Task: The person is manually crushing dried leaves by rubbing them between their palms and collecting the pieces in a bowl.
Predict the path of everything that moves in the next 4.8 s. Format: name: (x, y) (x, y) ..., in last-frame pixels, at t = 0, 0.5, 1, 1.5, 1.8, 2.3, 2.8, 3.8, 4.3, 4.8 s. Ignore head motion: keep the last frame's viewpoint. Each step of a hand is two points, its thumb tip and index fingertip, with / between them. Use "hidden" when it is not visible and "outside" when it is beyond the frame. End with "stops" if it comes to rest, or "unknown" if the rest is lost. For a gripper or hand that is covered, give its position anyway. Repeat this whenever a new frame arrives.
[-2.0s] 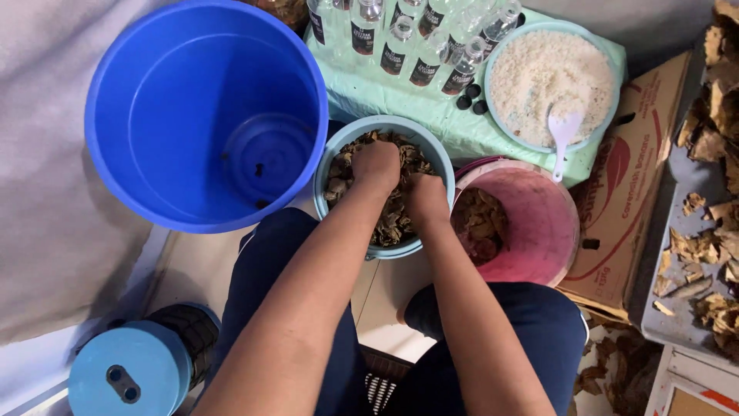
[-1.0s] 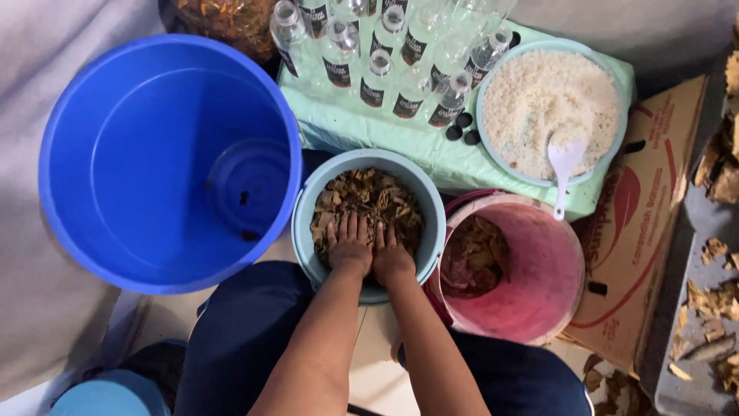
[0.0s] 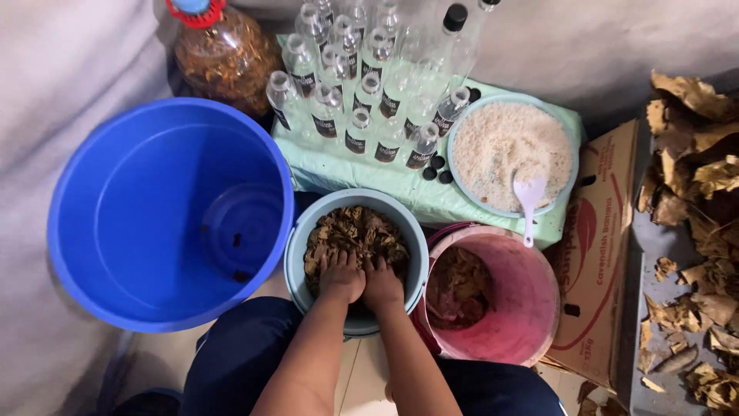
handful of dried brown leaves: hidden hidden hidden outside outside outside (593, 344) (610, 318) (556, 307) (564, 301)
left hand: (359, 266)/(353, 251) (376, 250)/(373, 268) (408, 262)/(396, 268) (426, 275)/(416, 268) (426, 274)/(416, 266) (462, 295)/(467, 288) (589, 297)/(611, 323) (631, 299)/(628, 316) (560, 305)/(571, 296) (564, 276)/(577, 299)
right hand: (368, 282)/(368, 256) (388, 274)/(384, 275) (467, 270)/(471, 248) outside outside outside (609, 363)/(609, 347) (612, 336)/(613, 321) (698, 317)/(717, 300) outside

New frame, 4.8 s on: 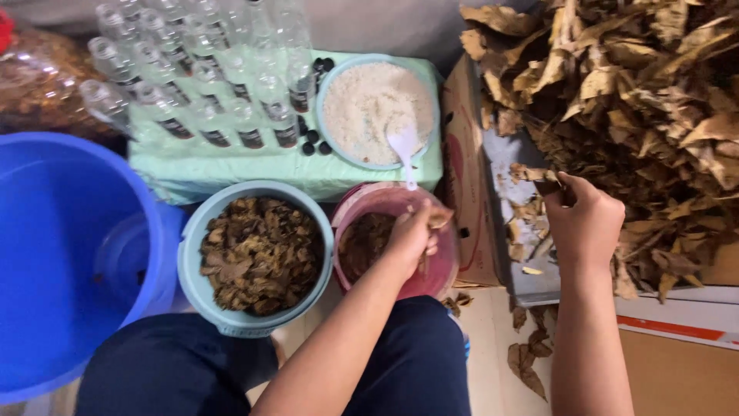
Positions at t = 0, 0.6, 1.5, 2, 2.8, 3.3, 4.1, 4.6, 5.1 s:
handful of dried brown leaves: (434, 222) (288, 209) (256, 246) (265, 240) (279, 231) (272, 222) hidden hidden hidden
left hand: (428, 200)/(443, 216) (282, 175)/(302, 191) (226, 197)/(224, 187) (286, 211)/(284, 179) (232, 198)/(245, 177) (238, 194)/(279, 186) (190, 181)/(222, 163) (214, 182)/(236, 161) (247, 200)/(258, 171)
right hand: (558, 194)/(561, 176) (279, 223)/(282, 220) (255, 235)/(246, 201) (287, 202)/(279, 194) (297, 203)/(296, 240) (280, 201)/(276, 151) (217, 226)/(213, 192) (251, 216)/(244, 185) (247, 211)/(238, 177)

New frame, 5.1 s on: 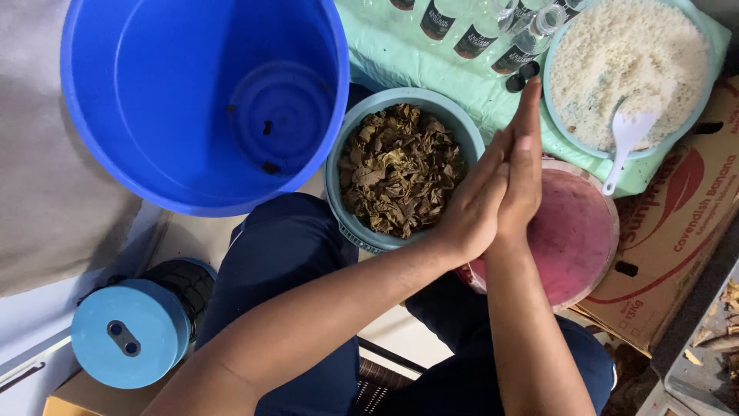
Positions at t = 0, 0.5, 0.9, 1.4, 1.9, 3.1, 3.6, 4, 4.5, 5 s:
handful of dried brown leaves: hidden (468, 173) (463, 175) (458, 178) (436, 168) hidden hidden hidden hidden hidden
handful of dried brown leaves: hidden hidden hidden hidden hidden outside (704, 351) (629, 308) (628, 313) (628, 328)
left hand: (506, 156)/(518, 115) (462, 125)/(475, 98) (459, 114)/(470, 85) (485, 131)/(472, 131) (436, 145)/(417, 170) (545, 244)/(544, 242) outside (673, 277)/(655, 299) (630, 250)/(635, 315) (671, 325)/(678, 313)
right hand: (498, 168)/(492, 112) (487, 163)/(487, 107) (468, 148)/(466, 105) (479, 150)/(487, 107) (441, 181)/(441, 156) outside (685, 359)/(713, 352) (680, 340)/(706, 331) outside outside

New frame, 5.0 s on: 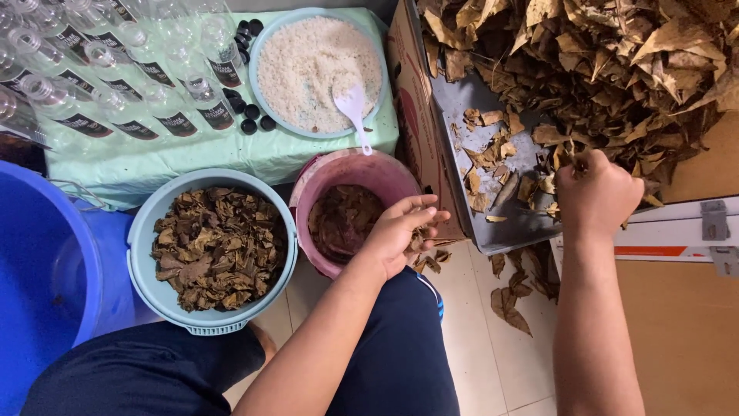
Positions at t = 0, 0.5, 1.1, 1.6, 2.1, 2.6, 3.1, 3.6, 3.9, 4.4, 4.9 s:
handful of dried brown leaves: (418, 236) (367, 191) (152, 229) (194, 204) (191, 207) (187, 211) hidden hidden hidden hidden (178, 213)
left hand: (434, 213)/(437, 201) (356, 155)/(384, 162) (105, 192)/(153, 202) (170, 182)/(168, 157) (212, 201)/(196, 154) (127, 171)/(135, 143) (86, 184)/(140, 152) (98, 179)/(123, 148) (79, 183)/(126, 148) (71, 184)/(123, 149) (123, 171)/(162, 170)
right hand: (580, 166)/(578, 161) (362, 198)/(364, 184) (159, 223)/(138, 217) (192, 203)/(184, 187) (200, 188)/(193, 165) (180, 183)/(168, 160) (138, 210)/(114, 187) (169, 196)/(140, 169) (147, 221)/(124, 180) (161, 210)/(139, 176) (187, 227)/(180, 183)

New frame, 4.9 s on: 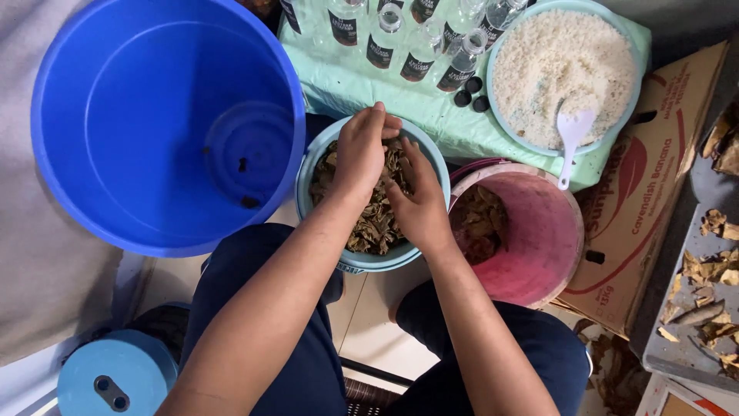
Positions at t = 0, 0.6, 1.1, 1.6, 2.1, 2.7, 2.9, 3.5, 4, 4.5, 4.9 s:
handful of dried brown leaves: hidden hidden outside outside outside (658, 299) (621, 271) (455, 166) (447, 176) (438, 187) (430, 195)
left hand: (376, 103)/(401, 116) (416, 130)/(410, 162) (437, 180)/(442, 198) (448, 206)/(449, 218) (585, 266)/(580, 268) (671, 261)/(676, 281) (657, 236)/(630, 252) (463, 152)/(461, 149) (394, 142)/(403, 132) (409, 147)/(429, 113) (398, 148)/(410, 119)
right hand: (393, 181)/(408, 137) (508, 176)/(504, 161) outside outside outside (657, 301)/(665, 288) (619, 284)/(634, 256) (471, 188)/(467, 145) (428, 178)/(401, 156) (408, 187)/(391, 149) (454, 180)/(429, 117)

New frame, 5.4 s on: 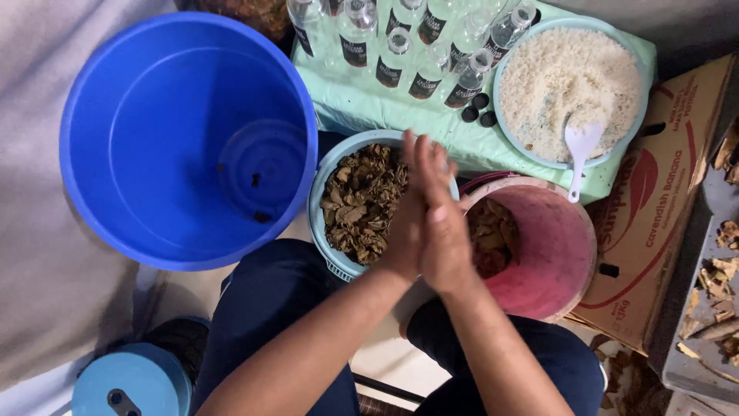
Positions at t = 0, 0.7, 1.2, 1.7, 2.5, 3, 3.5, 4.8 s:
handful of dried brown leaves: hidden hidden hidden hidden outside outside outside (402, 193)
left hand: (413, 169)/(420, 135) (446, 168)/(443, 130) (412, 136)/(422, 126) (426, 167)/(429, 171) (464, 218)/(462, 228) (495, 228)/(496, 234) (531, 243)/(537, 248) (393, 146)/(404, 144)
right hand: (430, 195)/(414, 141) (488, 177)/(478, 121) (385, 211)/(381, 177) (414, 225)/(421, 207) outside outside outside (399, 196)/(382, 185)

